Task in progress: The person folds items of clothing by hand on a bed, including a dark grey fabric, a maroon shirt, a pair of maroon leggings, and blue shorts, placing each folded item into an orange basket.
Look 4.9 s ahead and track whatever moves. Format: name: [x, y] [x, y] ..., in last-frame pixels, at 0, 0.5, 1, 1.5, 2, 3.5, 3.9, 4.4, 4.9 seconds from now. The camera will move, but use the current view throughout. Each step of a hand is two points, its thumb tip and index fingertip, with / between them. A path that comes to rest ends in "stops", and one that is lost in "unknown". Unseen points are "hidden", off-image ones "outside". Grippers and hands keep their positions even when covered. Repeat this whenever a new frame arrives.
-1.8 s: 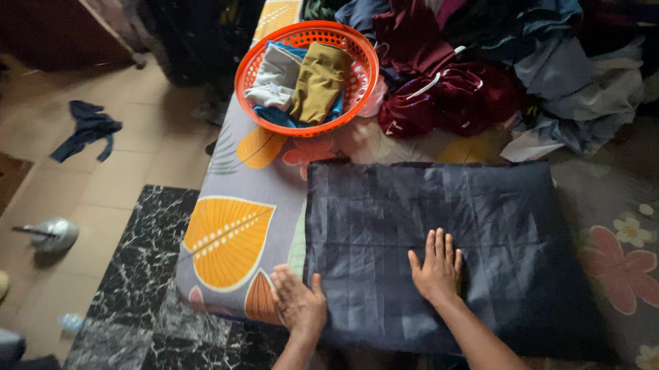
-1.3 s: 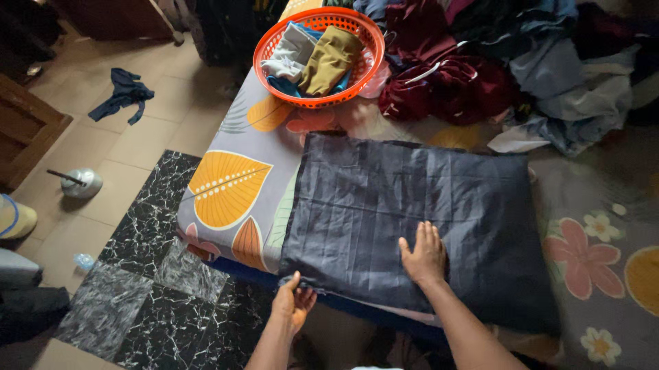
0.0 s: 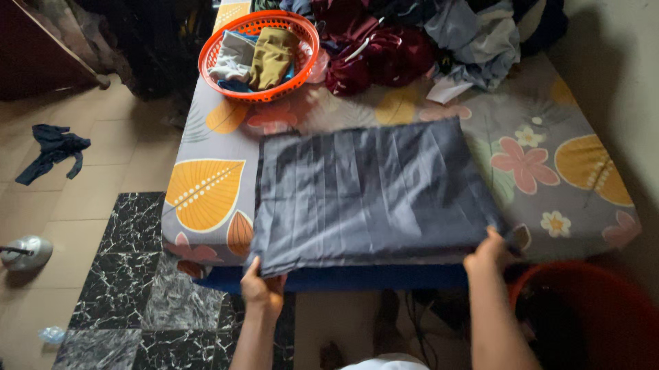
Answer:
dark grey fabric: [373, 197] [374, 177] [370, 178] [373, 177] [373, 177] [373, 177] [388, 183] [366, 170] [395, 163]
left hand: [256, 256]/[266, 248] [253, 156]/[264, 156] [276, 141]/[281, 145] [304, 150]/[292, 130] [315, 180]/[306, 157] [337, 170]/[312, 154] [277, 199]/[272, 209] [257, 149]/[257, 163] [412, 110]/[405, 113]
right hand: [488, 228]/[491, 230] [484, 134]/[485, 136] [452, 128]/[456, 134] [344, 159]/[355, 136] [323, 181]/[335, 158] [425, 161]/[441, 140] [294, 186]/[293, 164] [268, 175]/[268, 173] [424, 162]/[435, 162]

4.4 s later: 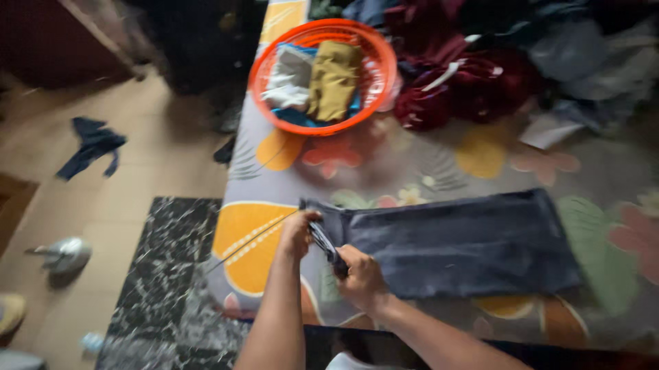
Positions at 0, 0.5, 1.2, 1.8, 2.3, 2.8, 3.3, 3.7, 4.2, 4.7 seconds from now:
dark grey fabric: [448, 247] [485, 240] [514, 228] [514, 228] [499, 240] [470, 239] [415, 248] [423, 247] [419, 241] [347, 99]
left hand: [311, 202]/[311, 220] [520, 180]/[507, 179] [491, 225]/[480, 198] [501, 249]/[476, 216] [443, 217]/[418, 210] [405, 209]/[407, 214] [418, 208]/[411, 211] [427, 237]/[409, 209] [428, 216]/[423, 209] [327, 93]/[322, 91]
right hand: [334, 263]/[332, 257] [535, 255]/[547, 252] [506, 219]/[519, 196] [510, 239]/[524, 212] [465, 304]/[476, 249] [433, 297]/[436, 260] [407, 283]/[408, 280] [442, 279]/[453, 267] [439, 253]/[444, 254] [364, 74]/[358, 76]

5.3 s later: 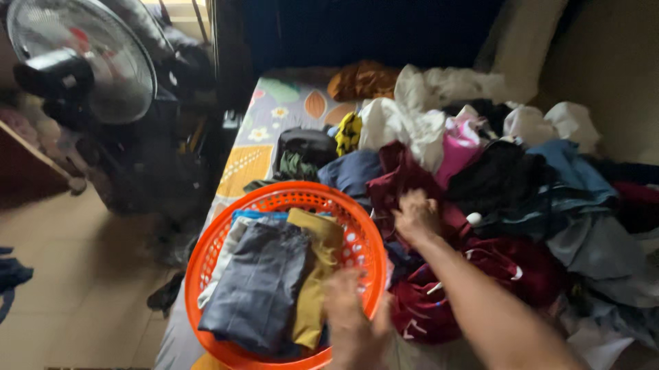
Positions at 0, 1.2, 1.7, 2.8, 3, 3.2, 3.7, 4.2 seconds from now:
maroon leggings: [407, 190] outside hidden outside outside outside hidden outside
left hand: [386, 292]/[361, 267] outside unknown
right hand: [404, 205]/[411, 202] outside unknown

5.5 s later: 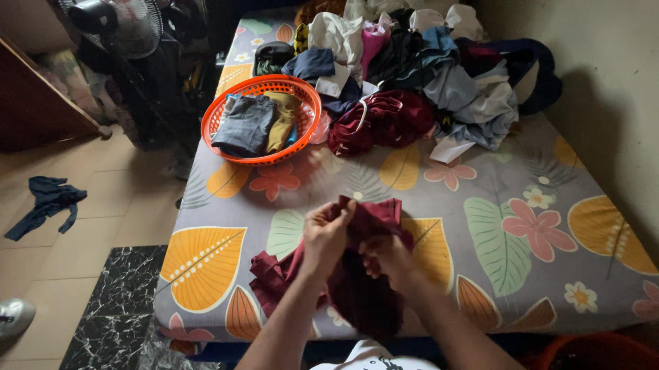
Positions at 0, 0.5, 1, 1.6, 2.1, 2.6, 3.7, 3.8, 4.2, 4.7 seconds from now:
maroon leggings: [352, 265] [342, 255] [380, 252] [361, 236] [375, 254] [358, 221] [361, 252] [358, 253] [369, 238] [351, 250]
left hand: [354, 205]/[354, 220] [309, 181]/[316, 184] [316, 212]/[343, 206] [306, 203]/[314, 204] [330, 208]/[338, 212] [307, 148]/[331, 141] [341, 215]/[359, 205] [328, 211]/[351, 201] [339, 184]/[369, 190] [357, 226]/[352, 228]
right hand: [363, 243]/[362, 250] [388, 219]/[377, 221] [422, 179]/[414, 182] [444, 161]/[425, 148] [430, 179]/[416, 185] [397, 146]/[387, 143] [390, 206]/[393, 216] [387, 201]/[396, 209] [415, 170]/[408, 166] [390, 196]/[383, 197]

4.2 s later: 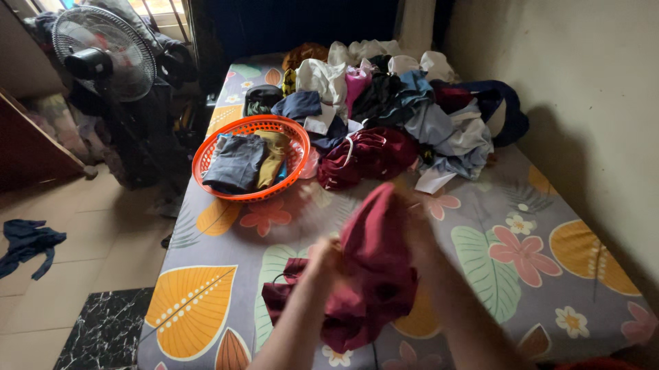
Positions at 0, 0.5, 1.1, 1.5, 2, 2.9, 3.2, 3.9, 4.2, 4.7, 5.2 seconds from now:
maroon leggings: [362, 275] [344, 289] [347, 290] [350, 286] [350, 285] [350, 286] [351, 284] [357, 280] [388, 258] [367, 279] [361, 227]
left hand: [331, 222]/[360, 227] [350, 263]/[345, 265] [316, 236]/[343, 232] [322, 230]/[327, 242] [354, 240]/[362, 240] [354, 242]/[360, 238] [361, 257]/[368, 250] [348, 238]/[367, 245] [325, 290]/[278, 292] [285, 217]/[287, 227] [289, 247]/[296, 245]
right hand: [403, 206]/[395, 202] [380, 232]/[373, 233] [378, 237]/[371, 244] [379, 218]/[374, 222] [385, 226]/[368, 235] [394, 237]/[387, 237] [412, 228]/[397, 227] [406, 199]/[410, 174] [599, 130]/[593, 123] [362, 260]/[356, 242] [400, 160]/[382, 170]

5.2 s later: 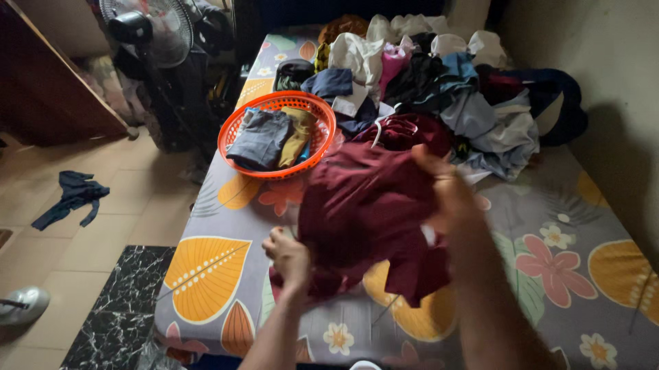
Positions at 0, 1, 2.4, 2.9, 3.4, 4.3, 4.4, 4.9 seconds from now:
maroon leggings: [369, 218] [379, 261] [375, 262] [372, 275] [376, 278] [369, 274] [370, 273] [377, 262]
left hand: [295, 230]/[302, 229] [344, 225]/[341, 221] [340, 215]/[348, 211] [340, 197]/[336, 207] [325, 210]/[331, 217] [317, 223]/[344, 219] [318, 210]/[348, 210] [368, 222]/[367, 212]
right hand: [417, 152]/[396, 160] [415, 184]/[396, 181] [407, 197]/[400, 192] [375, 227]/[373, 220] [379, 241]/[381, 232] [390, 220]/[383, 221] [378, 216]/[369, 217] [406, 181]/[405, 202]

